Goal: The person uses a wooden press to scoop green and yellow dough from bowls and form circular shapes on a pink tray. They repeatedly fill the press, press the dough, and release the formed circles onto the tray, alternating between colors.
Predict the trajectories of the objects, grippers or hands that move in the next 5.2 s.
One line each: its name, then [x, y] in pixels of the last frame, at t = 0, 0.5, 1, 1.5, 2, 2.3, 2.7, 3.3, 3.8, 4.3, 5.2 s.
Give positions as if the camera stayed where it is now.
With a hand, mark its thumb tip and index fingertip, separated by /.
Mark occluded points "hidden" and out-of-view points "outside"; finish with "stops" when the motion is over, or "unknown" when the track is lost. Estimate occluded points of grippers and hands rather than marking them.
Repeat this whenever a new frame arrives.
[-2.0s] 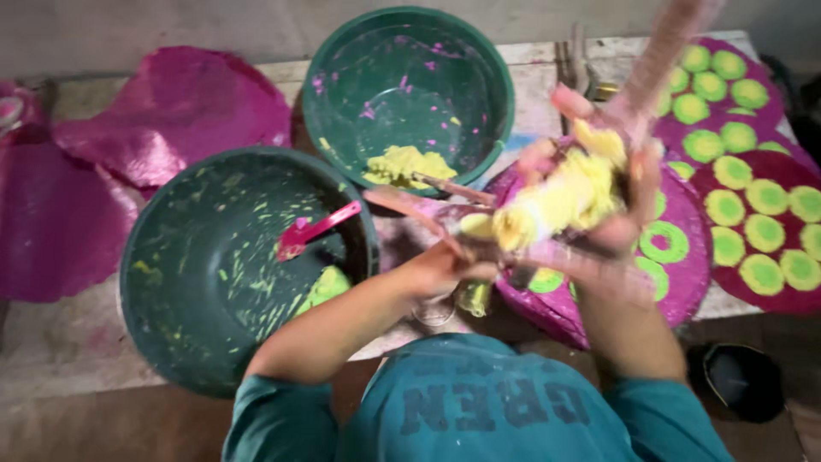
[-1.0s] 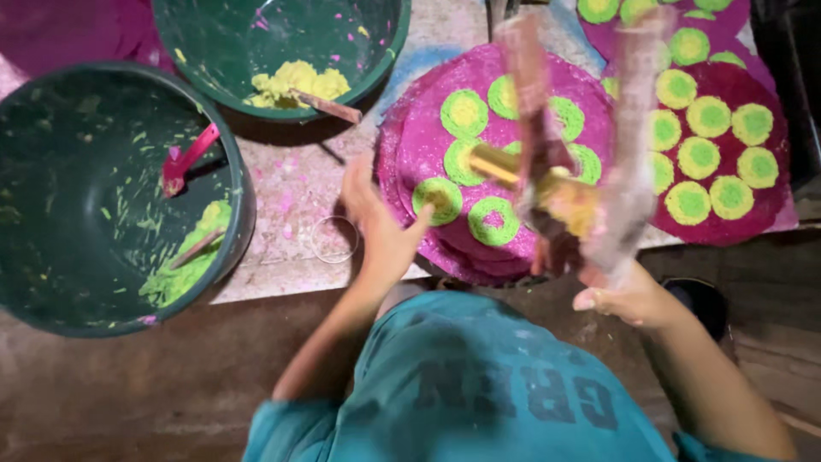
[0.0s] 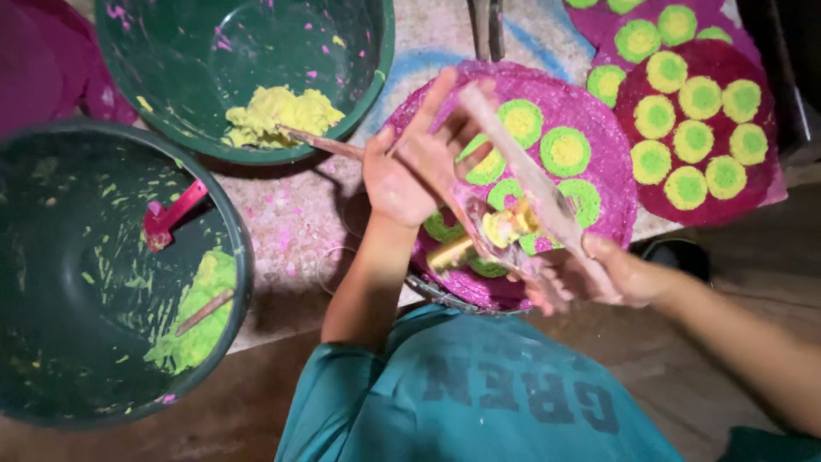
wooden dough press with brass barrel: [513, 218] [503, 188] [490, 188] [544, 228] [544, 222] [576, 200] [559, 193] [609, 226] [605, 216] [627, 192] outside
left hand: [389, 142]/[448, 88] [399, 114]/[424, 91] [378, 114]/[396, 106] [443, 145]/[462, 137] [445, 132]/[463, 136] [477, 101]/[498, 100] [468, 94]/[483, 103] [522, 125]/[534, 132] [529, 116]/[542, 127] [556, 86]/[563, 103] [320, 247]/[335, 225]
right hand: [593, 240]/[530, 270] [573, 205]/[539, 236] [532, 206]/[534, 254] [606, 244]/[574, 282] [584, 246]/[577, 280] [630, 222]/[596, 255] [595, 215]/[591, 257] [653, 251]/[636, 290] [642, 244]/[622, 263] [664, 218]/[646, 227] [564, 4]/[544, 40]

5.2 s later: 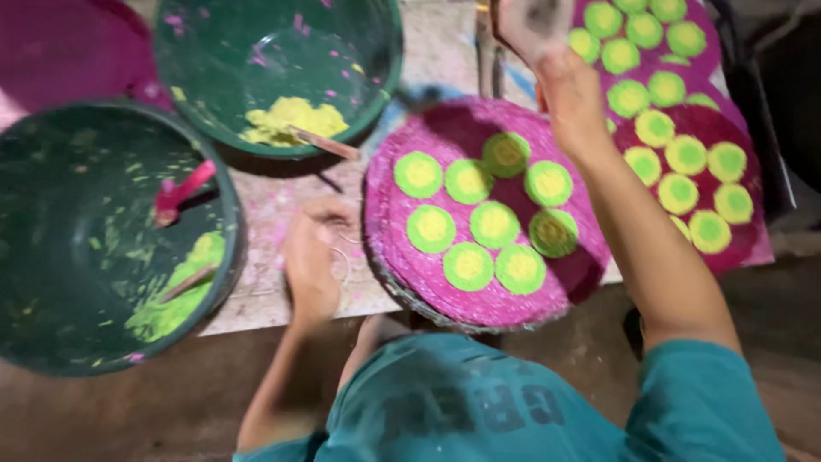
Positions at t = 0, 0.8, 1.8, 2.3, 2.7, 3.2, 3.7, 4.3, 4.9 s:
wooden dough press with brass barrel: [535, 19] [438, 56] [438, 56] [438, 56] [438, 56] [438, 56] [438, 56] [439, 51] outside
pink sheet with nine green and yellow dough circles: [488, 212] [488, 212] [504, 208] [510, 210] [622, 183] [643, 123] [636, 101] stops
thin white ring mold: [328, 266] [328, 266] [328, 266] [328, 266] [328, 266] [328, 266] [328, 266] [328, 266] [344, 255]
left hand: [326, 232]/[343, 216] [400, 232]/[403, 210] [414, 220]/[404, 197] [433, 206]/[436, 188] [545, 133]/[552, 111] [577, 82]/[581, 65] [393, 208]/[382, 185] [332, 269]/[317, 261] [327, 249]/[314, 253]
right hand: [554, 55]/[539, 85] [482, 95]/[494, 69] [597, 177]/[605, 172] [608, 159]/[607, 156] [754, 118]/[751, 120] [763, 125]/[776, 112] [568, 76]/[570, 68] [426, 86]/[449, 61] [571, 10]/[521, 11]

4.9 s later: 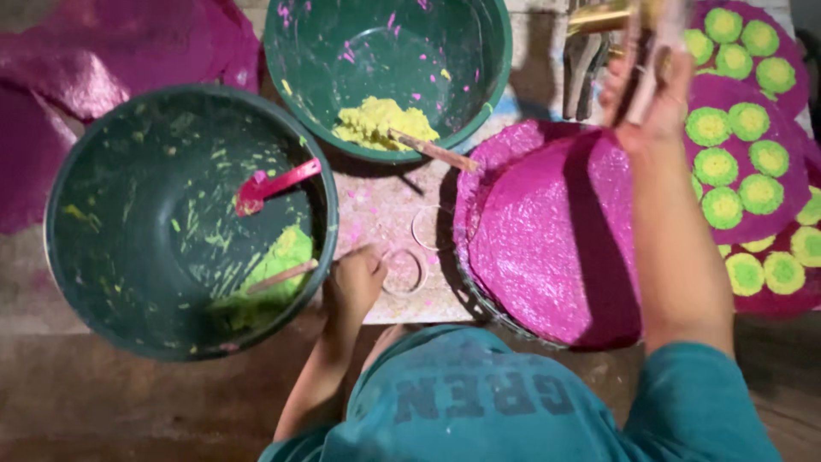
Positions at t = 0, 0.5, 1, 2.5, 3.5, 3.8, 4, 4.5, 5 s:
wooden dough press with brass barrel: [645, 32] [718, 184] outside [310, 8] [410, 115] [400, 149] [412, 159] [550, 202] [564, 196]
thin white ring mold: [402, 272] [510, 265] [535, 249] stops
wooden stick for yellow dough: [434, 150] [434, 150] [434, 150] [441, 132] [503, 98] [552, 167] [656, 202] outside outside
left hand: [386, 265]/[373, 266] [517, 271]/[502, 213] [518, 424]/[527, 394] [333, 48]/[330, 40] [407, 136]/[414, 92] [405, 183]/[410, 148] [432, 182]/[431, 144] [532, 222]/[545, 172] [551, 234]/[563, 200]
right hand: [692, 55]/[632, 49] [715, 254]/[685, 223] outside/[605, 415] [466, 159]/[443, 123] [506, 115]/[494, 96] [495, 202]/[453, 168] [609, 211]/[572, 154] [778, 331]/[739, 256] [768, 341]/[756, 300]

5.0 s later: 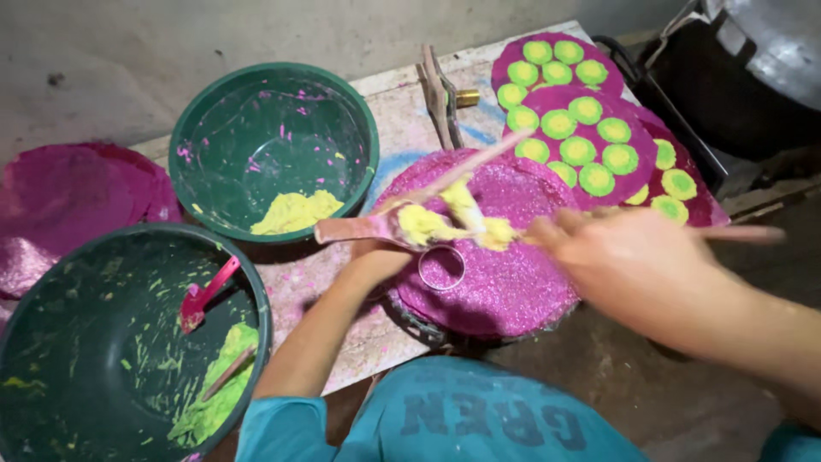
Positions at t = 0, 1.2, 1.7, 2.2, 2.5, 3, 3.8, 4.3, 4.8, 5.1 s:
wooden dough press with brass barrel: [430, 212] [425, 143] [344, 124] [265, 178] [373, 240] [475, 296] [532, 280] [497, 240] [483, 247] [484, 238]
wooden stick for yellow dough: [616, 235] [489, 199] [412, 212] [330, 229] stops
left hand: [435, 245]/[435, 215] [442, 176]/[417, 127] [354, 160]/[344, 147] [271, 238]/[282, 221] [368, 284]/[369, 254] [490, 314]/[479, 285] [419, 253]/[443, 208] [390, 219]/[403, 187] [383, 219]/[396, 203] [389, 200]/[399, 190]
right hand: [562, 258]/[547, 234] [500, 231]/[497, 204] [442, 230]/[436, 203] [346, 166]/[313, 129] [444, 183]/[404, 129] [490, 298]/[482, 253] [630, 301]/[603, 315] [566, 238]/[552, 273] [531, 248]/[534, 290] [525, 246]/[532, 277]

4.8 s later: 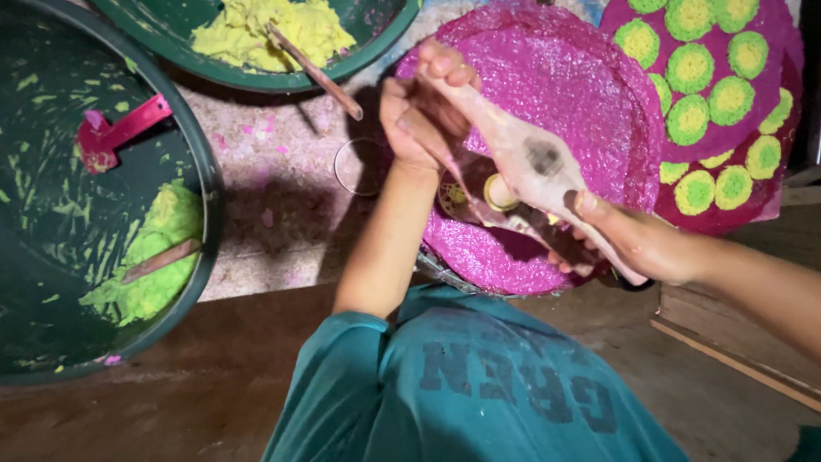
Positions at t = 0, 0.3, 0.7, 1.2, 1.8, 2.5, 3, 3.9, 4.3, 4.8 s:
wooden dough press with brass barrel: [523, 173] [529, 160] [506, 167] [615, 129] [725, 222] [762, 216] [677, 196] [494, 160] [499, 143] [522, 135]
thin white ring mold: [457, 199] [457, 199] [457, 199] [457, 199] [480, 122] [456, 157] [460, 168] [459, 175] stops
left hand: [397, 82]/[425, 59] [414, 48]/[437, 38] [385, 60]/[419, 51] [484, 125]/[473, 60] [465, 148]/[453, 60] [439, 200]/[437, 165] [450, 207]/[458, 196] [368, 61]/[393, 76] [380, 22]/[407, 44] [405, 36]/[427, 49]
right hand: [583, 196]/[548, 235] [577, 193]/[553, 219] [558, 201]/[544, 250] [670, 178]/[623, 188] [764, 319]/[658, 245] [777, 316]/[674, 243] [717, 290]/[626, 218] [542, 185]/[540, 233] [539, 169]/[536, 198] [561, 163]/[564, 200]

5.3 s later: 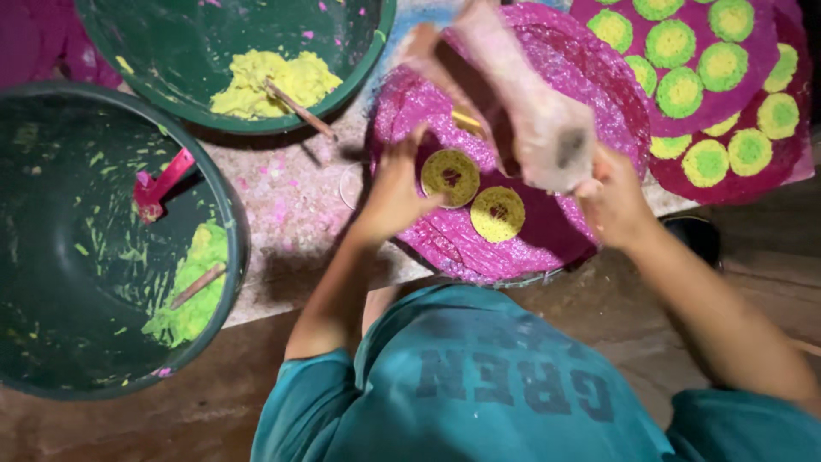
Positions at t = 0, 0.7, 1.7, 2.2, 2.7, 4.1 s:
wooden dough press with brass barrel: [532, 128] [687, 182] [639, 178] [506, 166] [459, 146] [504, 96]
thin white ring mold: [449, 178] [463, 141] [454, 172] [440, 207] [440, 207] [452, 178]
left hand: [447, 196]/[425, 126] [462, 183]/[431, 105] [442, 201]/[446, 192] [413, 65]/[442, 59] [348, 85]/[362, 104] [413, 112]/[434, 118]
right hand: [586, 183]/[551, 153] [711, 250]/[630, 228] [650, 228]/[580, 242] [559, 168]/[544, 213] [499, 153]/[520, 196] [551, 119]/[555, 153]

